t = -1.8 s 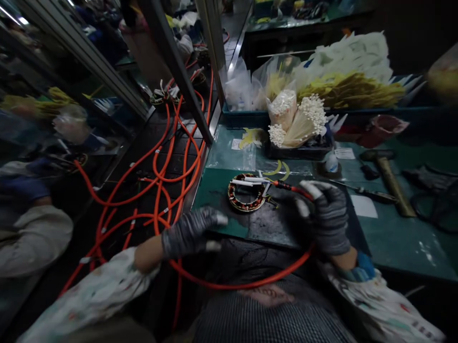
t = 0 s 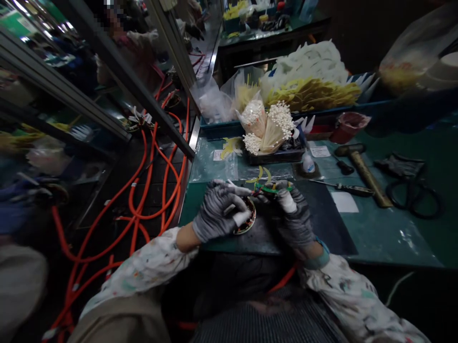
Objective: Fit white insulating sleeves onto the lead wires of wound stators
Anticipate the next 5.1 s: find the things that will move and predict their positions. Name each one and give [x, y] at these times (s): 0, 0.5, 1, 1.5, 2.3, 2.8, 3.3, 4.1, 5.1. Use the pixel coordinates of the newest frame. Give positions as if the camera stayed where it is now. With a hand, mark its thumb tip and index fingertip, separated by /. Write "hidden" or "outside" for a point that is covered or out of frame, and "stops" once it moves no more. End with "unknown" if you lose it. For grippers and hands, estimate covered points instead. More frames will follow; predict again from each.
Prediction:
wound stator with orange cable: [238, 212] [237, 211] [237, 211] [237, 211] [236, 213] [232, 212] [236, 222] [245, 226] [254, 223]
curved green circuit board: [268, 190] [256, 202] [258, 200] [258, 195] hidden hidden hidden hidden hidden
yellow crescent insulating sheet: [259, 174] [258, 175] [266, 184] [280, 201] [269, 202] hidden hidden hidden hidden
left hand: [246, 206]/[243, 208] [255, 184]/[249, 180] [235, 166]/[229, 161] [268, 223]/[275, 219] [232, 203]/[229, 191] [235, 203]/[230, 197] [235, 224]/[225, 207] unknown
right hand: [275, 187]/[266, 189] [255, 205]/[253, 199] [265, 193]/[257, 192] [270, 201]/[266, 191] [270, 201]/[261, 196] [230, 227]/[226, 219] [233, 242]/[225, 235] [248, 231]/[252, 205] [258, 239]/[255, 224]

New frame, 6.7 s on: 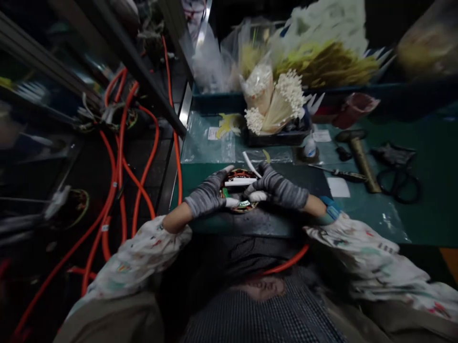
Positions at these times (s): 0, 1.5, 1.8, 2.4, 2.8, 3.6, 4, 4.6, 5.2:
white cable tie: hidden hidden [244, 193] [249, 208] [248, 206] [245, 199] [249, 205] [253, 214] [231, 224]
left hand: [239, 198]/[237, 164] [250, 212]/[243, 201] [248, 209]/[246, 203] [247, 210]/[244, 204] [248, 209]/[243, 205] [249, 212]/[242, 203] [231, 211]/[235, 202] [227, 201]/[230, 182] [221, 215]/[221, 210]

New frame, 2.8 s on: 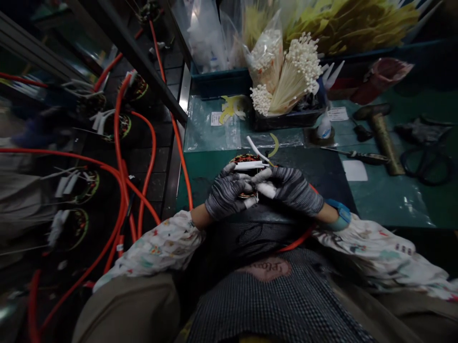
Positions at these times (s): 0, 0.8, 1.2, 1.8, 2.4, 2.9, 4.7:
wound stator with orange cable: [248, 175] [244, 176] [247, 176] [249, 178] [240, 181] [245, 177] [245, 175]
curved green circuit board: hidden hidden [250, 190] [248, 194] [240, 195] [252, 189] [256, 181]
white cable tie: [256, 193] [253, 187] [257, 193] [261, 201] [238, 212] [262, 182] [271, 166]
left hand: [256, 197]/[251, 193] [257, 200]/[249, 192] [238, 200]/[242, 191] [234, 189]/[236, 170] [228, 204]/[228, 199] [247, 201]/[242, 194] [249, 201]/[242, 191]
right hand: [257, 187]/[252, 185] [252, 162]/[243, 164] [253, 171]/[253, 160] [278, 171]/[270, 157] [255, 203]/[252, 189] [283, 178]/[277, 159] [289, 221]/[266, 225]

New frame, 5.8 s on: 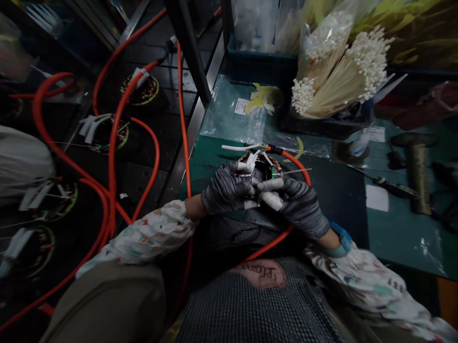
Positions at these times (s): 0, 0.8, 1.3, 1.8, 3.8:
wound stator with orange cable: [260, 175] [260, 174] [259, 175] [257, 174] [290, 190]
curved green circuit board: [274, 174] [273, 180] [270, 183] [267, 183] hidden
small white glue bottle: [359, 144] [359, 144] [359, 144] [382, 143] [305, 194]
left hand: [258, 201]/[252, 193] [256, 203]/[251, 193] [251, 205]/[245, 194] [266, 163]/[263, 155] [314, 166]/[296, 161]
right hand: [261, 194]/[257, 192] [255, 206]/[254, 202] [317, 158]/[309, 154] [362, 147]/[364, 147] [298, 194]/[301, 188]

